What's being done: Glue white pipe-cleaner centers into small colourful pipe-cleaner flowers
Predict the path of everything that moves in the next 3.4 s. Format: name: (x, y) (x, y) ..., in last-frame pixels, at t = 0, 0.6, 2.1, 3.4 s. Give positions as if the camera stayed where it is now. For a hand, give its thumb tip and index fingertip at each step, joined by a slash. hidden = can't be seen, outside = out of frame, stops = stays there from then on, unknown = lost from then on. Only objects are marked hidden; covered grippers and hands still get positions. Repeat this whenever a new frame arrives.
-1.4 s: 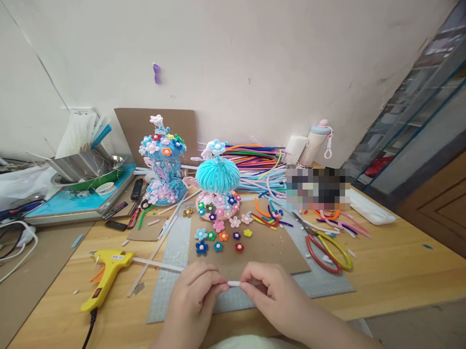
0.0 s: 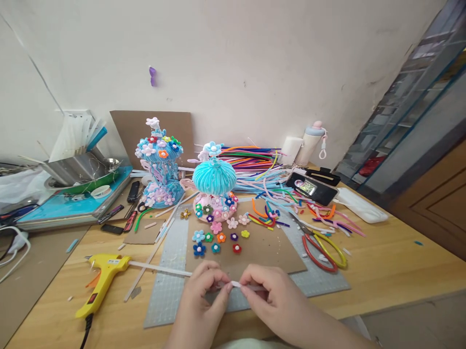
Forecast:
right hand: (244, 289)/(244, 298) (246, 288)/(245, 297) (243, 277)/(240, 287) (237, 281)/(240, 285)

